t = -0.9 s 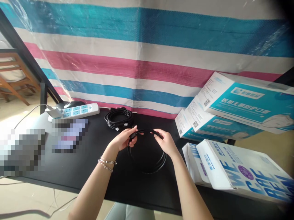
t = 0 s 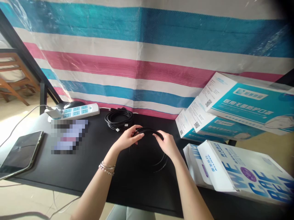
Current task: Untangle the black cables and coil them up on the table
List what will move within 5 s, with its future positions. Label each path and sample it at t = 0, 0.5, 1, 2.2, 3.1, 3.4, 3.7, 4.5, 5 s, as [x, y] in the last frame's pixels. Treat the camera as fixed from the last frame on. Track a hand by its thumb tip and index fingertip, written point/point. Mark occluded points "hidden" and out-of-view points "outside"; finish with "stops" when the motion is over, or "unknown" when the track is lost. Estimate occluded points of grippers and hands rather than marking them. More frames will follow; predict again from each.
thick black looped cable: [147, 150] [141, 129] hidden [146, 122] [164, 126] [163, 126] [163, 126] [162, 124] [157, 130]
bundle of coiled black cables: [119, 118] [119, 118] [119, 118] [144, 123] [160, 127] [160, 127] [159, 127] [159, 125] [156, 127]
left hand: [143, 135]/[143, 128] [129, 124]/[130, 121] unknown
right hand: [154, 134]/[152, 134] [159, 132]/[159, 121] [152, 134]/[151, 128] [154, 132]/[159, 124] [160, 130]/[163, 127] [153, 136]/[154, 134] [154, 138]/[154, 135] [155, 133]/[152, 131] [161, 130]/[160, 128]

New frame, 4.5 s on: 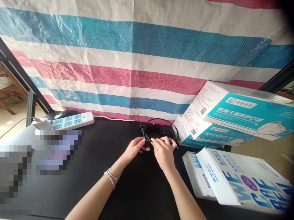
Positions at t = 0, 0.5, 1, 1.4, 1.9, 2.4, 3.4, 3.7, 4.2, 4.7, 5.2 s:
thick black looped cable: [160, 133] [155, 139] [154, 137] [153, 137] [152, 137] [152, 137] [152, 136] [150, 133] [139, 125] [142, 128] [139, 134]
left hand: [145, 139]/[147, 141] [143, 141]/[140, 144] [137, 137]/[136, 141] [141, 142]/[138, 140] [143, 141]/[140, 141] [143, 140]/[139, 142] [140, 138]/[137, 135] [138, 135]/[136, 134] [132, 130]/[131, 128] [134, 131]/[133, 129] [140, 138]/[136, 137]
right hand: [153, 142]/[150, 140] [159, 139]/[158, 137] [169, 134]/[172, 134] [166, 136]/[166, 136] [165, 138]/[164, 137] [164, 139]/[164, 138] [166, 137]/[165, 137] [164, 137]/[163, 135] [171, 135]/[171, 130] [155, 140]/[154, 141] [149, 146]/[146, 148]

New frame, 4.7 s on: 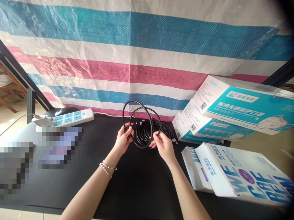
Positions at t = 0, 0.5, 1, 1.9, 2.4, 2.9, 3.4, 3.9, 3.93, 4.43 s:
thick black looped cable: [141, 124] [138, 130] [139, 130] [131, 127] [119, 125] [120, 129] [131, 130] [140, 135] [141, 135] [138, 136]
left hand: [133, 127]/[132, 125] [140, 134]/[136, 133] [136, 129]/[134, 129] [130, 126]/[128, 126] [122, 123]/[121, 123] [131, 126]/[130, 124] [133, 128]/[131, 129] [130, 129]/[129, 126] [129, 129]/[128, 126] [124, 128]/[124, 123]
right hand: [154, 135]/[153, 137] [148, 141]/[145, 143] [163, 132]/[167, 128] [167, 132]/[170, 127] [168, 133]/[170, 127] [157, 134]/[155, 133] [151, 140]/[147, 142] [151, 140]/[147, 138] [153, 140]/[148, 136] [146, 147]/[149, 126]

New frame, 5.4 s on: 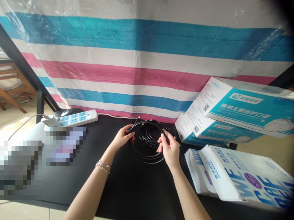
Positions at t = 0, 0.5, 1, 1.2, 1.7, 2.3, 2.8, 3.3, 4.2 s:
thick black looped cable: [148, 142] [147, 147] [147, 145] [148, 146] [147, 148] stops
left hand: [135, 133]/[136, 127] [136, 133]/[133, 134] [139, 134]/[136, 136] [140, 136]/[137, 138] [140, 135]/[135, 138] [141, 133]/[135, 137] [140, 134]/[137, 137] [140, 134]/[141, 127] [140, 135]/[142, 128]

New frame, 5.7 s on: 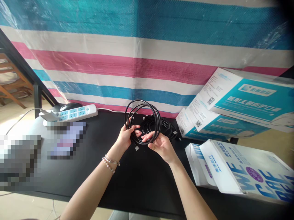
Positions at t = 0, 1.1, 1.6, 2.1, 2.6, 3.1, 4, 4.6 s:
thick black looped cable: [143, 122] [146, 123] [147, 123] [150, 125] [152, 125] [151, 128] [151, 133] [150, 135]
left hand: [135, 126]/[132, 119] [138, 130]/[140, 125] [139, 131]/[139, 128] [139, 124]/[135, 127] [139, 123]/[136, 130] [136, 120]/[131, 129] [141, 126]/[136, 128] [139, 124]/[134, 127]
right hand: [150, 145]/[148, 139] [147, 144]/[155, 137] [148, 143]/[156, 137] [159, 133]/[161, 136] [166, 127]/[169, 143] [166, 128]/[167, 121] [168, 128]/[175, 117] [166, 129]/[168, 118]

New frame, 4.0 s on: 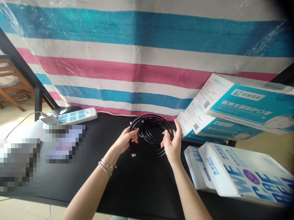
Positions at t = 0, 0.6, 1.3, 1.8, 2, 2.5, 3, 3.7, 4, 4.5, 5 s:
thick black looped cable: [150, 136] [149, 138] [149, 130] [149, 138] [149, 139] [138, 122] [145, 123] [158, 130] [150, 132] [145, 129] [148, 134]
left hand: [140, 129]/[135, 131] [138, 127]/[133, 130] [136, 128]/[129, 130] [138, 128]/[133, 129] [138, 127]/[132, 131] [125, 123]/[125, 129] [135, 127]/[137, 134] [147, 134]/[147, 135] [137, 125]/[133, 136] [131, 128]/[128, 139] [134, 123]/[133, 128]
right hand: [166, 131]/[173, 121] [164, 133]/[166, 121] [160, 134]/[170, 122] [165, 130]/[164, 137] [163, 129]/[164, 136] [158, 155]/[149, 130] [149, 140]/[144, 143] [175, 137]/[178, 145] [167, 135]/[170, 143] [159, 135]/[156, 132] [162, 133]/[163, 141]

